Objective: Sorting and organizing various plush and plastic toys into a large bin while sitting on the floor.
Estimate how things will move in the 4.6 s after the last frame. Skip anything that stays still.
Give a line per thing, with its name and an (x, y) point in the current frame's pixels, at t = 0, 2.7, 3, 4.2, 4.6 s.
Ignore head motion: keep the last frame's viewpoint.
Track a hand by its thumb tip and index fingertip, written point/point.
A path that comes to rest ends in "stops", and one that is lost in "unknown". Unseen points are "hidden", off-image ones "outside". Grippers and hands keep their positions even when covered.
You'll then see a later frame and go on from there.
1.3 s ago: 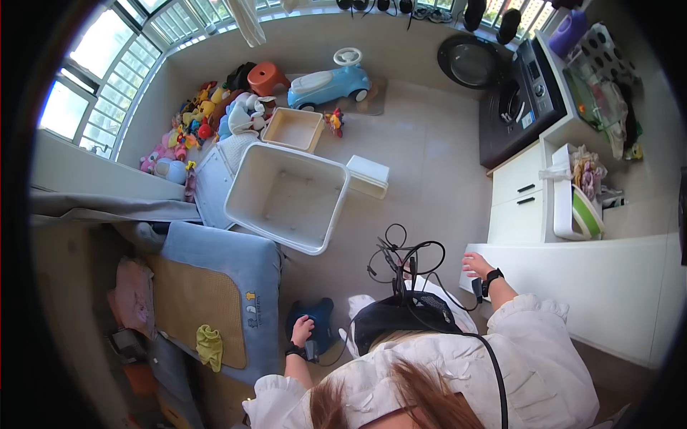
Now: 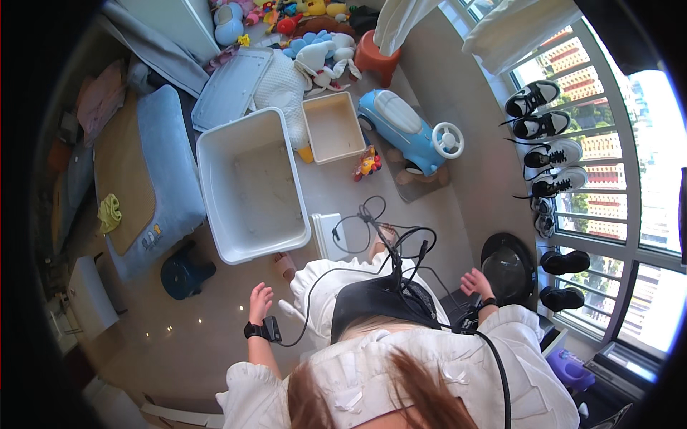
left hand: (266, 289)/(264, 284) (223, 219)/(224, 218) (195, 199)/(195, 199) (235, 69)/(232, 76) (270, 2)/(263, 7)
right hand: (474, 271)/(473, 269) outside outside outside outside

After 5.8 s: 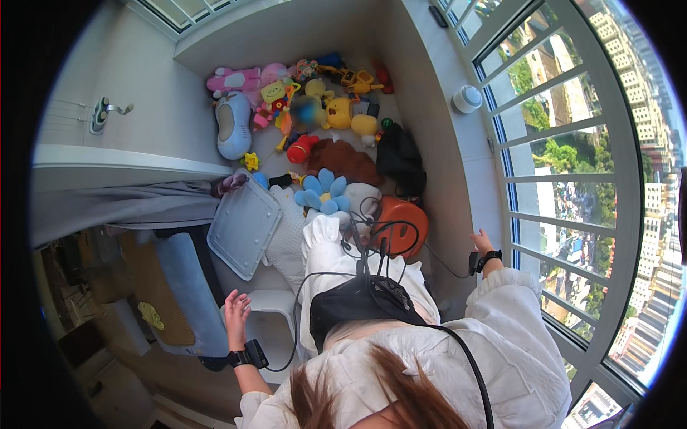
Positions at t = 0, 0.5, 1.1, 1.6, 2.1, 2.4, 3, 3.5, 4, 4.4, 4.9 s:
orange plastic stool: (399, 226) (399, 226) (399, 226) (399, 226) (399, 226) (399, 226) (399, 226) (399, 226) (399, 226) (403, 211) (411, 226)
left hand: (238, 300)/(236, 291) (250, 311)/(246, 302) (247, 317)/(245, 310) (222, 304)/(222, 296) (208, 285)/(209, 278) (212, 274)/(214, 266) (220, 260)/(221, 254) (327, 252)/(328, 253) (347, 255)/(330, 253) (378, 214)/(382, 215) (386, 226)/(386, 223)
right hand: (470, 235)/(481, 229) (486, 223)/(488, 215) (468, 201)/(472, 192) (428, 197)/(433, 188) (424, 243)/(429, 234) (434, 259)/(438, 251) (436, 203)/(438, 199) (381, 161)/(382, 160) (384, 201)/(371, 182) (379, 192)/(364, 175) (373, 178)/(363, 157)

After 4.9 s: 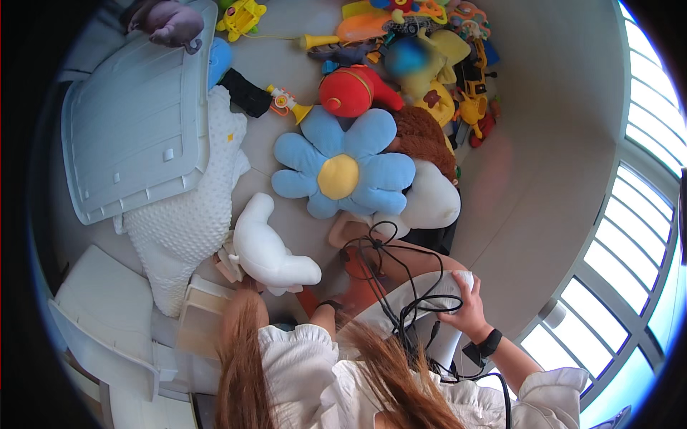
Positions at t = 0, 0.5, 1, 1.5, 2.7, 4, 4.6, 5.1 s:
white plush rabbit with red collar: (266, 252) (266, 252) (266, 252) (266, 252) (344, 215) (151, 200) (162, 126) (162, 126)
white plush rabbit with red heart: (428, 198) (428, 198) (428, 198) (428, 198) (428, 198) (428, 198) (420, 181) (427, 180)
orange plastic stool: (349, 284) (313, 263) hidden hidden hidden hidden hidden hidden
left hand: (336, 288)/(336, 278) (308, 278)/(309, 269) (300, 263)/(301, 255) (284, 245)/(285, 238) (300, 216)/(307, 209) (122, 227)/(123, 211) (426, 148)/(408, 122) (463, 140)/(463, 123)
right hand: (441, 313)/(456, 273) (430, 285)/(454, 247) (426, 287)/(453, 255) (421, 287)/(450, 264) (415, 294)/(453, 280) (474, 239)/(481, 221) (423, 195)/(447, 177) (459, 202)/(474, 189)

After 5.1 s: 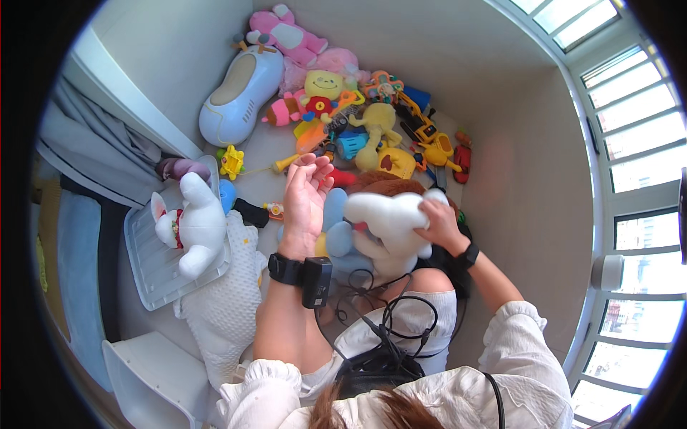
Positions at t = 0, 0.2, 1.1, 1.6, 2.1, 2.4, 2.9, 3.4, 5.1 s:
white plush rabbit with red heart: (393, 225) (343, 154) (258, 133) stops
black tote bag: (452, 268) (452, 268) (440, 253) (463, 223) (413, 205) (365, 174) (378, 174) (400, 167) (398, 173)
left hand: (310, 168)/(311, 159) (333, 165)/(330, 152) (354, 217)/(351, 202) (380, 242)/(385, 221) (388, 240)/(371, 177) (363, 220)/(345, 166) (366, 236)/(367, 206) (362, 210)/(355, 181) (388, 175)/(379, 175)
right hand: (416, 226)/(421, 207) (399, 184)/(402, 146) (451, 271)/(455, 270) (497, 187)/(502, 184) (392, 156)/(400, 142) (387, 132)/(386, 119) (420, 131)/(406, 122) (464, 131)/(444, 117) (426, 210)/(424, 204)

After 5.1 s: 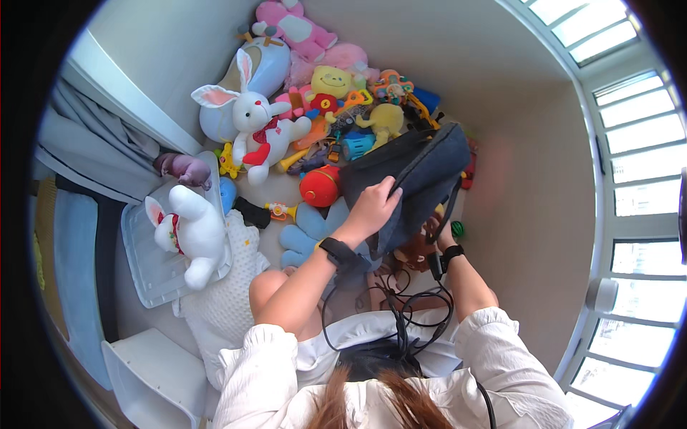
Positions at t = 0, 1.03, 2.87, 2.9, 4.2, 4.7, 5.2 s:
black tote bag: (408, 184) (405, 202) (418, 222) (419, 216) (386, 219) (389, 222) (400, 214)
left hand: (401, 190)/(391, 188) (278, 286)/(279, 264) (433, 205)/(431, 174) (428, 200)/(427, 169) (427, 220)/(427, 208) (440, 215)/(431, 216) (459, 226)/(462, 221)
right hand: (430, 217)/(428, 211) (415, 203)/(415, 200) (415, 241)/(406, 224) (420, 239)/(409, 224) (417, 208)/(421, 204) (439, 202)/(443, 195) (466, 214)/(459, 204)

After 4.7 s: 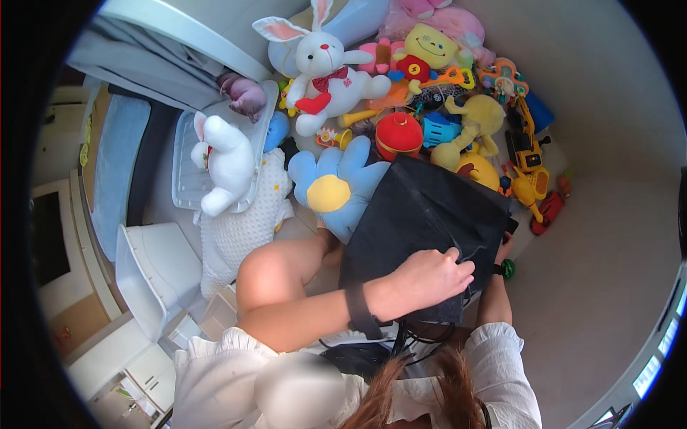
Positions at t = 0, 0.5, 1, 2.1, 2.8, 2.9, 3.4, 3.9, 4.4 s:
black tote bag: (429, 234) (430, 244) (421, 239) (444, 331) outside outside (102, 279) (143, 241) (178, 251)
left hand: (468, 279)/(456, 274) (474, 311)/(482, 307) (412, 300)/(437, 292) (441, 422)/outside outside unknown
right hand: (500, 233)/(509, 228) (506, 284)/(508, 265) (441, 250)/(441, 250) (528, 368)/(494, 352) outside/(488, 419) outside outside outside outside/(448, 417)

